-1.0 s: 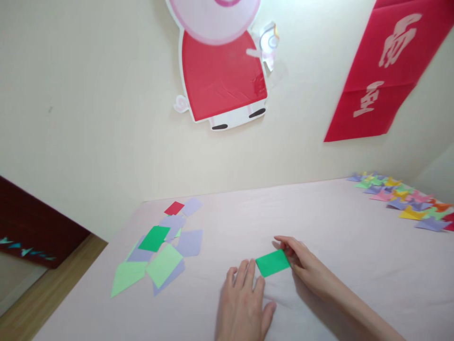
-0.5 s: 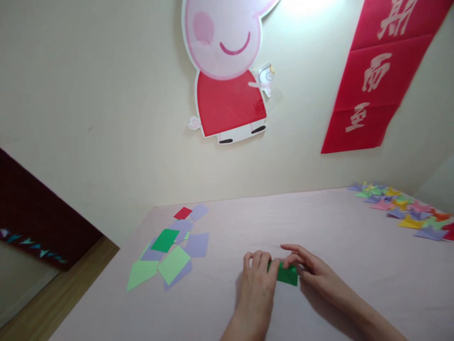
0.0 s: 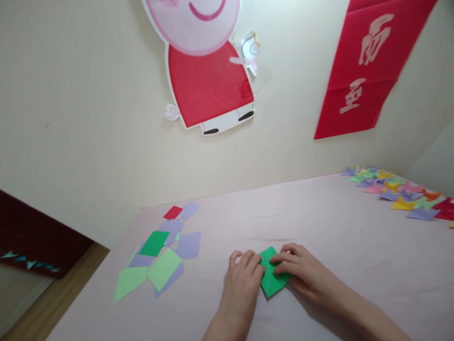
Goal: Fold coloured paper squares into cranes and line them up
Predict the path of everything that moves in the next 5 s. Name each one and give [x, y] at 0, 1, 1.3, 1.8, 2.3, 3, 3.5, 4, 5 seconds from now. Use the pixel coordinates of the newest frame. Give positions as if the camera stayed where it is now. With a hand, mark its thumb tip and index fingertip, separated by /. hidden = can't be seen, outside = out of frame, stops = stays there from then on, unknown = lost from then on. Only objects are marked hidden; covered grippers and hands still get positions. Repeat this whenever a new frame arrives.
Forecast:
green origami paper: [273, 272] [265, 258] [265, 258] [265, 258] [265, 258] [266, 260] [263, 264] [263, 244] [252, 248]
left hand: [261, 272]/[267, 273] [291, 318]/[269, 271] [291, 315]/[270, 270] [291, 314]/[269, 269] [292, 310]/[270, 268] [280, 307]/[262, 276] [261, 299]/[247, 258] [261, 264]/[246, 229] [250, 239]/[247, 236]
right hand: [289, 277]/[275, 280] [267, 251]/[264, 254] [267, 251]/[264, 254] [265, 249]/[264, 253] [267, 256]/[264, 256] [283, 261]/[265, 245] [281, 267]/[265, 243] [274, 245]/[276, 247] [264, 243]/[259, 242]

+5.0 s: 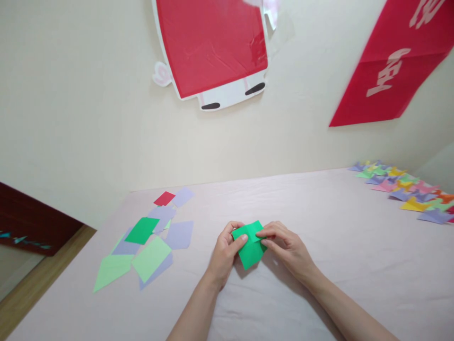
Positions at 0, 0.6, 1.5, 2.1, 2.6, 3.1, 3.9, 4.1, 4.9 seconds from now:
green origami paper: [250, 243] [255, 242] [249, 242] [255, 230] [260, 232] [258, 237] [259, 249] [258, 244] [267, 240]
left hand: [248, 235]/[244, 230] [259, 250]/[246, 219] [253, 238]/[249, 234] [248, 234]/[247, 240] [251, 239]/[253, 244] [253, 241]/[259, 241] [254, 238]/[257, 245] [262, 241]/[258, 240] [265, 244]/[265, 255]
right hand: [263, 239]/[257, 238] [265, 235]/[260, 238] [260, 242]/[254, 240] [268, 233]/[268, 238] [263, 240]/[259, 233] [264, 239]/[259, 240] [257, 241]/[257, 243] [260, 237]/[261, 244] [265, 232]/[267, 242]

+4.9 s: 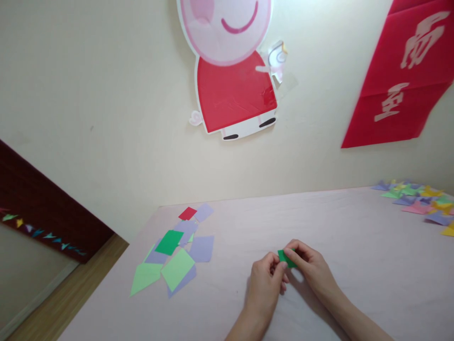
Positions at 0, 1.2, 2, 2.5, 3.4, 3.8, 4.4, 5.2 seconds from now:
green origami paper: [286, 258] [284, 272] stops
left hand: [284, 262]/[285, 273] [278, 293]/[288, 282] [277, 303]/[293, 283] [281, 303]/[290, 300] [282, 304]/[293, 295] [282, 302]/[293, 294] [283, 303]/[293, 296] [282, 307]/[294, 294]
right hand: [283, 249]/[287, 260] [292, 275]/[280, 254] [295, 280]/[288, 277] [289, 274]/[292, 281] [287, 269]/[291, 276] [286, 268]/[290, 274] [286, 269]/[289, 274] [290, 274]/[287, 271]

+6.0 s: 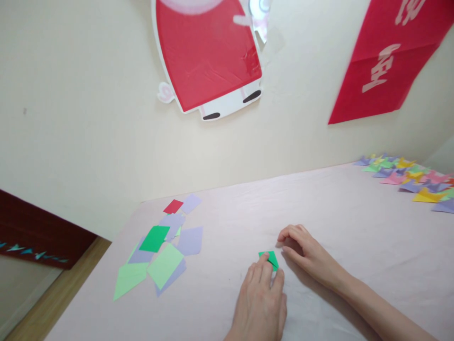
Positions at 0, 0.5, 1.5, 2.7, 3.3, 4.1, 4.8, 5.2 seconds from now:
left hand: [277, 293]/[284, 272] [263, 271]/[275, 265] [258, 262]/[263, 269] [256, 260]/[261, 264] [256, 261]/[262, 260] [256, 260]/[262, 260] [251, 265]/[260, 256] [258, 268]/[258, 257]
right hand: [287, 247]/[281, 245] [279, 262]/[274, 267] [271, 260]/[270, 266] [270, 257]/[271, 263] [271, 257]/[271, 262] [275, 260]/[264, 258] [279, 260]/[265, 258] [281, 260]/[267, 258]

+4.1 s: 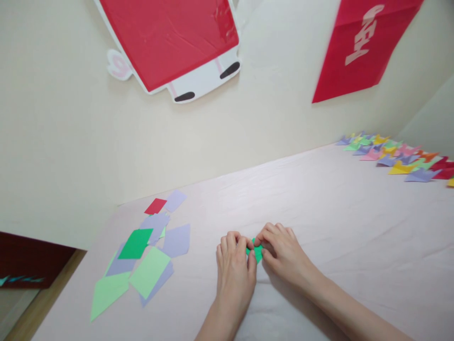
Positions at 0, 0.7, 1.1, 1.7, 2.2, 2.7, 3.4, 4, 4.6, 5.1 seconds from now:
green origami paper: [256, 250] [255, 253] [256, 253] [266, 252] [269, 269] [267, 268] [264, 265] stops
left hand: [248, 252]/[254, 251] [243, 258]/[252, 247] [251, 260]/[250, 249] [250, 266]/[260, 244] [259, 286]/[270, 264] [263, 299]/[267, 278] [264, 298]/[271, 279] [263, 292]/[268, 278] [264, 296]/[269, 279] [263, 297]/[269, 280]
right hand: [268, 249]/[256, 248] [271, 248]/[257, 247] [273, 248]/[259, 248] [277, 250]/[270, 259] [280, 262]/[273, 268] [275, 272]/[276, 279] [273, 263]/[275, 270] [274, 261]/[276, 269] [272, 267]/[267, 264] [287, 261]/[270, 256]

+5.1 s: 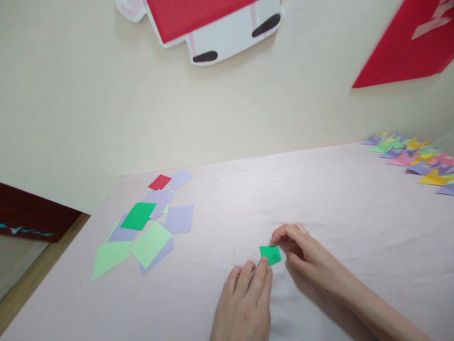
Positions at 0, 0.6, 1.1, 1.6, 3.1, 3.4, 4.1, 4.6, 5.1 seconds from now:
green origami paper: [270, 255] [269, 254] [275, 252] stops
left hand: [264, 286]/[271, 271] [253, 276]/[279, 253] [270, 267]/[282, 253] [278, 266]/[284, 258] [270, 248]/[276, 254] [269, 249]/[275, 254] [268, 249]/[276, 255] [270, 249]/[276, 255] [266, 254]/[277, 250]
right hand: [293, 256]/[275, 248] [282, 264]/[265, 257] [287, 249]/[278, 249] [290, 252]/[282, 257] [288, 249]/[289, 254] [292, 249]/[288, 253] [289, 251]/[287, 254] [283, 250]/[285, 252] [289, 250]/[283, 251]

